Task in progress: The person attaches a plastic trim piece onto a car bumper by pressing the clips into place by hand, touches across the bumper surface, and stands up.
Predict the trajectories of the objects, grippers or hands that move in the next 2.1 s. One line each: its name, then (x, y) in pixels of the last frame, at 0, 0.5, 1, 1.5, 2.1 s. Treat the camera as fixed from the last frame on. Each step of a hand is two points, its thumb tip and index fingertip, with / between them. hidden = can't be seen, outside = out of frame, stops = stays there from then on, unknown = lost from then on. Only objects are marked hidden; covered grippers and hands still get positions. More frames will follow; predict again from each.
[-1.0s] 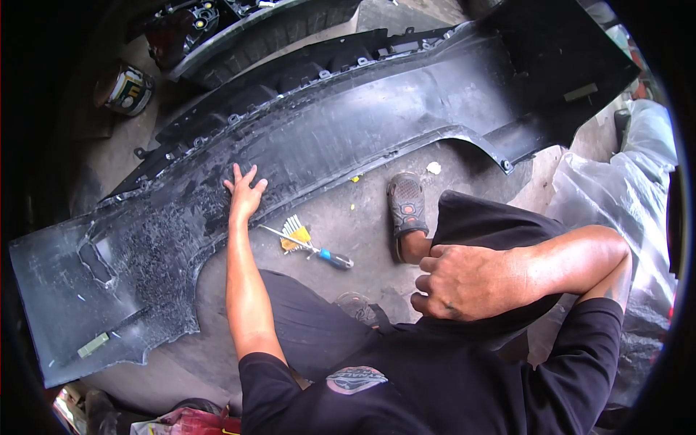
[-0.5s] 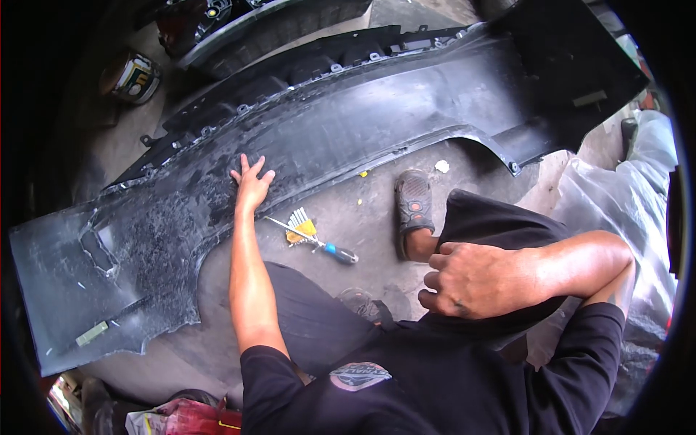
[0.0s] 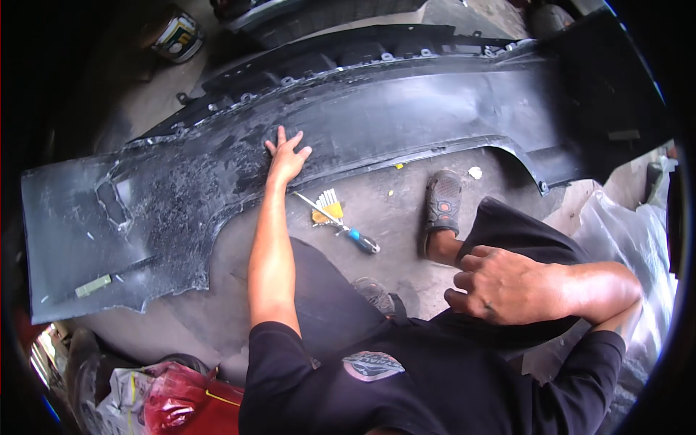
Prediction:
left hand: (309, 150)/(300, 133) (310, 149)/(301, 133) (308, 149)/(298, 132) (351, 212)/(342, 187) outside
right hand: (470, 305)/(469, 293) (472, 309)/(463, 296) (476, 314)/(481, 298) (421, 185)/(420, 184) (590, 414)/(585, 389)

